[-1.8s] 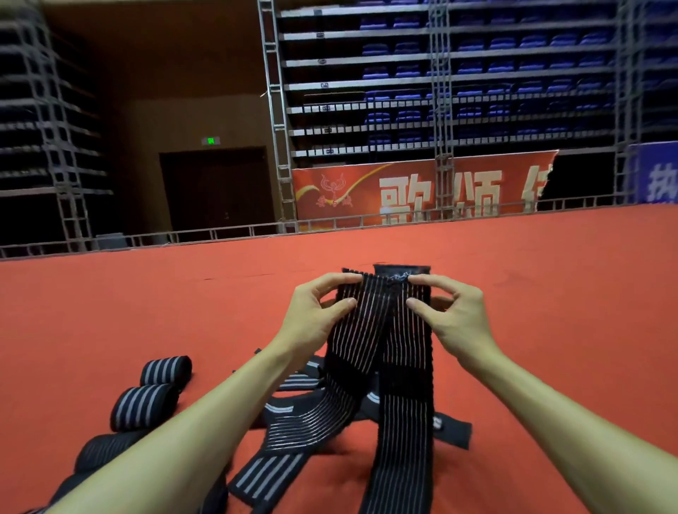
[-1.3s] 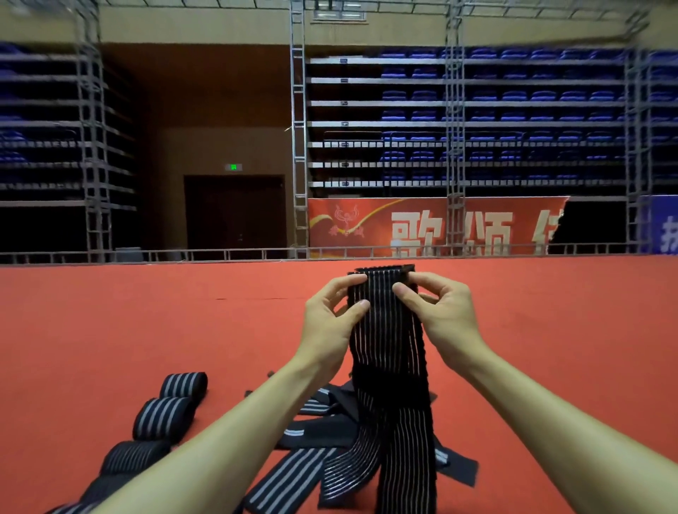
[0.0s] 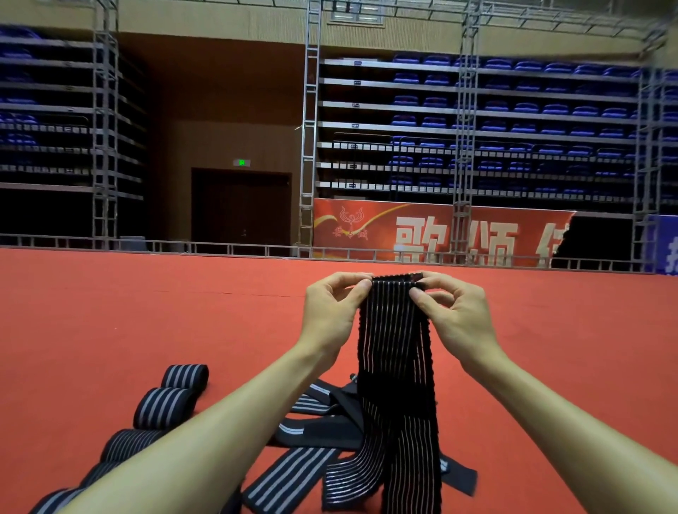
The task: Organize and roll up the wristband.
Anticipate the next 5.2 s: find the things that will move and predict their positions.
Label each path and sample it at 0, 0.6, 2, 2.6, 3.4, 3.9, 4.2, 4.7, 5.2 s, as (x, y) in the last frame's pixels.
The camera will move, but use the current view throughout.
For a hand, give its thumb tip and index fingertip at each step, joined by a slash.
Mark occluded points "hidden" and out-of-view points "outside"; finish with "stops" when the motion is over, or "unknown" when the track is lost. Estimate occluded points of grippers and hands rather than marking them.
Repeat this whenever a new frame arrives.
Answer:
black pinstriped wristband pair: (396, 390) (405, 393) (392, 390) (384, 376) (384, 381) (388, 374) (396, 345) (404, 337) (399, 339)
left hand: (367, 284)/(372, 280) (369, 288)/(367, 284) (373, 279)/(376, 257) (377, 293)/(369, 238) (360, 278)/(377, 271) (372, 276)/(379, 260) (390, 325)/(389, 280) (396, 378)/(394, 312) (408, 400)/(388, 324)
right hand: (411, 290)/(410, 288) (412, 286)/(415, 276) (389, 305)/(390, 277) (388, 280)/(393, 254) (388, 286)/(386, 272) (375, 292)/(382, 262) (396, 261)/(408, 228) (407, 240)/(421, 209) (400, 238)/(412, 210)

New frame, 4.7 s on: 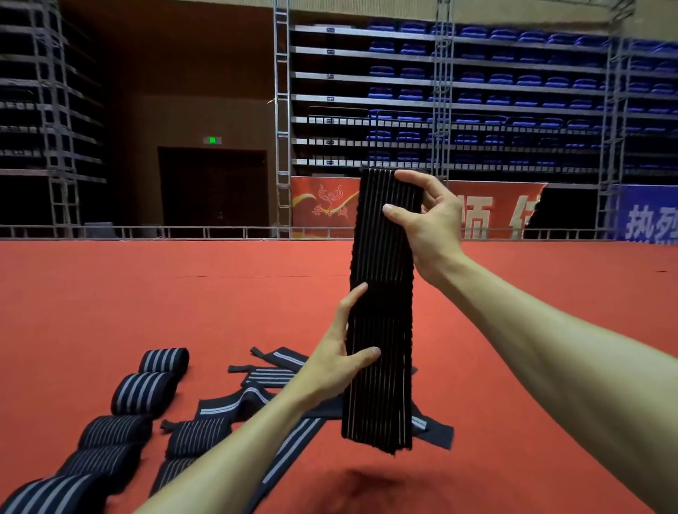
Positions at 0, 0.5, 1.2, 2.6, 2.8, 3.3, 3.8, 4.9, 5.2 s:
black pinstriped wristband pair: (381, 305) (377, 308) (376, 325) (366, 409) (366, 420) (366, 443) (365, 439) (365, 433) (365, 431)
left hand: (376, 346)/(371, 281) (387, 366)/(366, 294) (372, 428)/(364, 346) (379, 513)/(371, 465) (364, 440)/(357, 434) (348, 380)/(353, 366) (349, 381)/(354, 376) (353, 384)/(354, 373) (352, 382)/(349, 362)
right hand: (382, 208)/(395, 175) (375, 207)/(386, 176) (389, 223)/(396, 195) (369, 315)/(366, 294) (365, 323)/(366, 310) (365, 387)/(365, 379) (369, 383)/(368, 377) (367, 387)/(371, 374) (367, 385)/(373, 368)

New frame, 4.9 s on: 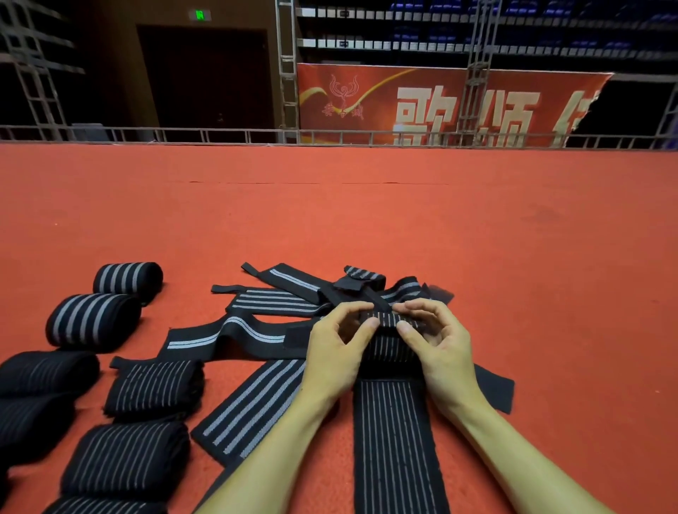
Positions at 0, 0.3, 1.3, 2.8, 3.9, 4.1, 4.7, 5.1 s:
black pinstriped wristband pair: (391, 387) (391, 384) (393, 388) (393, 385) (394, 382) (395, 381) (395, 374) (395, 360)
left hand: (374, 319)/(377, 306) (374, 318)/(371, 291) (385, 318)/(380, 292) (386, 313)/(385, 307) (385, 338)/(387, 311) (395, 316)/(386, 303) (392, 316)/(389, 308) (391, 338)/(385, 306)

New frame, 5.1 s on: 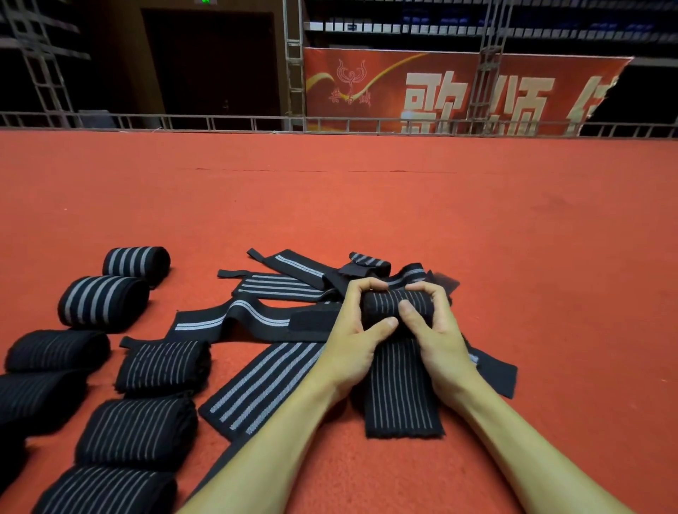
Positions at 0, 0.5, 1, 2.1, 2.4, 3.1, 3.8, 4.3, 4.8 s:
black pinstriped wristband pair: (398, 344) (396, 331) (398, 318) (397, 393) (385, 440) (380, 452) (380, 452) (378, 459) (378, 459)
black wristband with double gray stripe: (333, 280) (333, 280) (333, 280) (333, 280) (333, 280) (333, 280) (333, 280) (333, 280) (386, 311)
left hand: (395, 322)/(389, 291) (393, 329)/(394, 291) (393, 328)/(391, 289) (375, 401)/(378, 378) (361, 455)/(364, 422) (363, 472)/(366, 428) (362, 469)/(367, 426) (374, 328)/(376, 323) (382, 318)/(397, 299)
right hand: (395, 301)/(402, 289) (399, 303)/(404, 289) (403, 300)/(407, 284) (391, 397)/(407, 366) (381, 451)/(405, 414) (372, 470)/(395, 435) (373, 472)/(400, 441) (421, 335)/(434, 329) (416, 336)/(418, 309)

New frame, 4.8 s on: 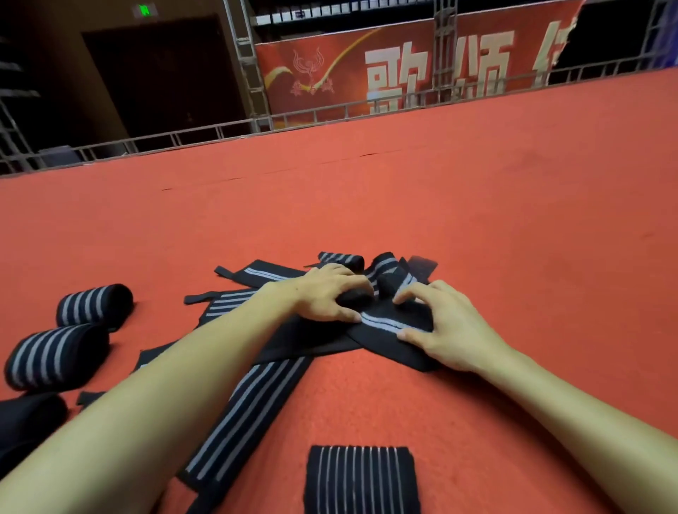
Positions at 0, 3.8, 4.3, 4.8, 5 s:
black wristband with double gray stripe: (360, 309) (322, 219) (314, 211) (265, 195) (262, 202)
right hand: (394, 332)/(392, 302) (449, 182)/(418, 163) (360, 152)/(344, 134) (308, 125)/(306, 122) (300, 72)/(298, 107)

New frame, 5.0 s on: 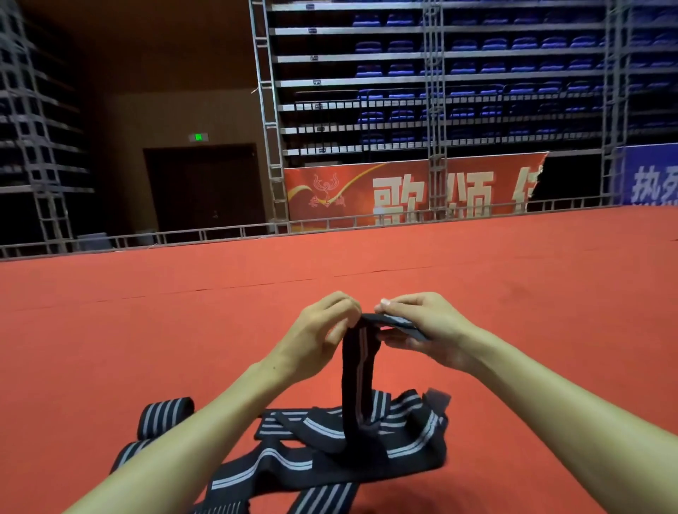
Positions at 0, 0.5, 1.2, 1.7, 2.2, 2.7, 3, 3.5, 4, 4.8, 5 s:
black wristband with double gray stripe: (359, 382) (354, 345) (387, 319) (424, 310) (404, 365) (429, 361) (491, 368) (505, 376) (484, 388) (471, 394) (468, 393)
black wristband with double gray stripe: (334, 465) (334, 465) (334, 465) (334, 465) (334, 465) (334, 465) (395, 448) (409, 445) (375, 445) stops
left hand: (342, 312)/(351, 320) (340, 277)/(361, 255) (365, 337)/(385, 297) (422, 381)/(427, 323) (384, 427)/(388, 374) (392, 434)/(399, 417) (409, 414)/(414, 409) (425, 419)/(422, 404) (374, 424)/(398, 408) (379, 429)/(396, 408) (369, 433)/(395, 412)
right hand: (379, 303)/(374, 316) (383, 281)/(390, 257) (385, 203)/(387, 169) (420, 196)/(422, 163) (408, 287)/(409, 259) (441, 279)/(435, 251) (500, 286)/(496, 258) (507, 299)/(502, 274) (475, 315)/(468, 291) (459, 329)/(449, 307) (457, 328)/(446, 307)

